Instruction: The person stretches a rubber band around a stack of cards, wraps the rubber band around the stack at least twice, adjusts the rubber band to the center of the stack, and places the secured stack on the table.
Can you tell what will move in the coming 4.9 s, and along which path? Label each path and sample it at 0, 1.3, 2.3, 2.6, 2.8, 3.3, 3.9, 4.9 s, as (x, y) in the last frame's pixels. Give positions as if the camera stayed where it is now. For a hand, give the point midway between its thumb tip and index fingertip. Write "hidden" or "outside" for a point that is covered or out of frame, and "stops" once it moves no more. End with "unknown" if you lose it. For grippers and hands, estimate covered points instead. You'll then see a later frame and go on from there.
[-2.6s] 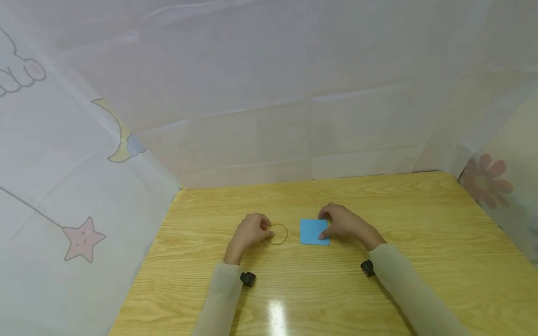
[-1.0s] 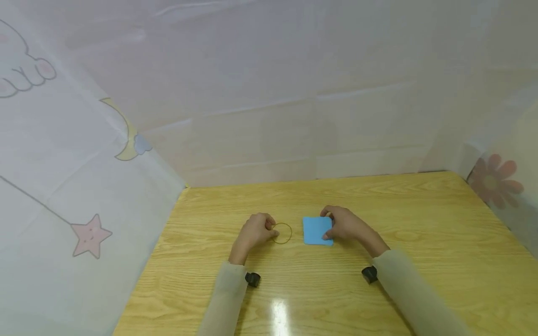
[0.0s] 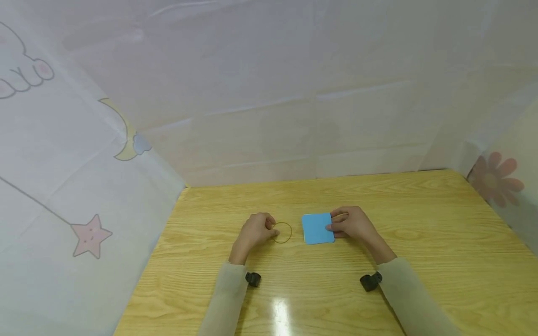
stack of blue cards: (318, 229) (319, 227) (313, 229) (310, 230) (310, 229) (311, 226) (313, 222) (317, 217)
thin brown rubber band: (282, 232) (282, 233) (291, 217) (295, 215) (297, 217) (301, 216) (302, 214) (305, 216)
left hand: (283, 230) (281, 229) (293, 215) (297, 216) (300, 219) (303, 223) (306, 226) (308, 233)

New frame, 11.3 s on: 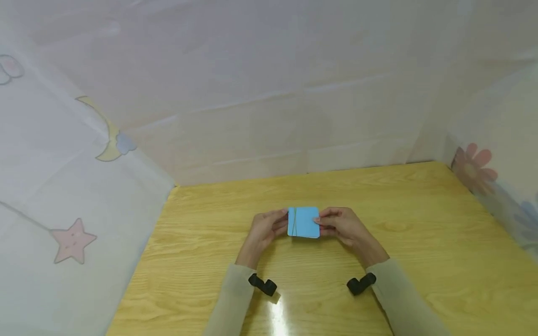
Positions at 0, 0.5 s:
left hand: (293, 212) (295, 226)

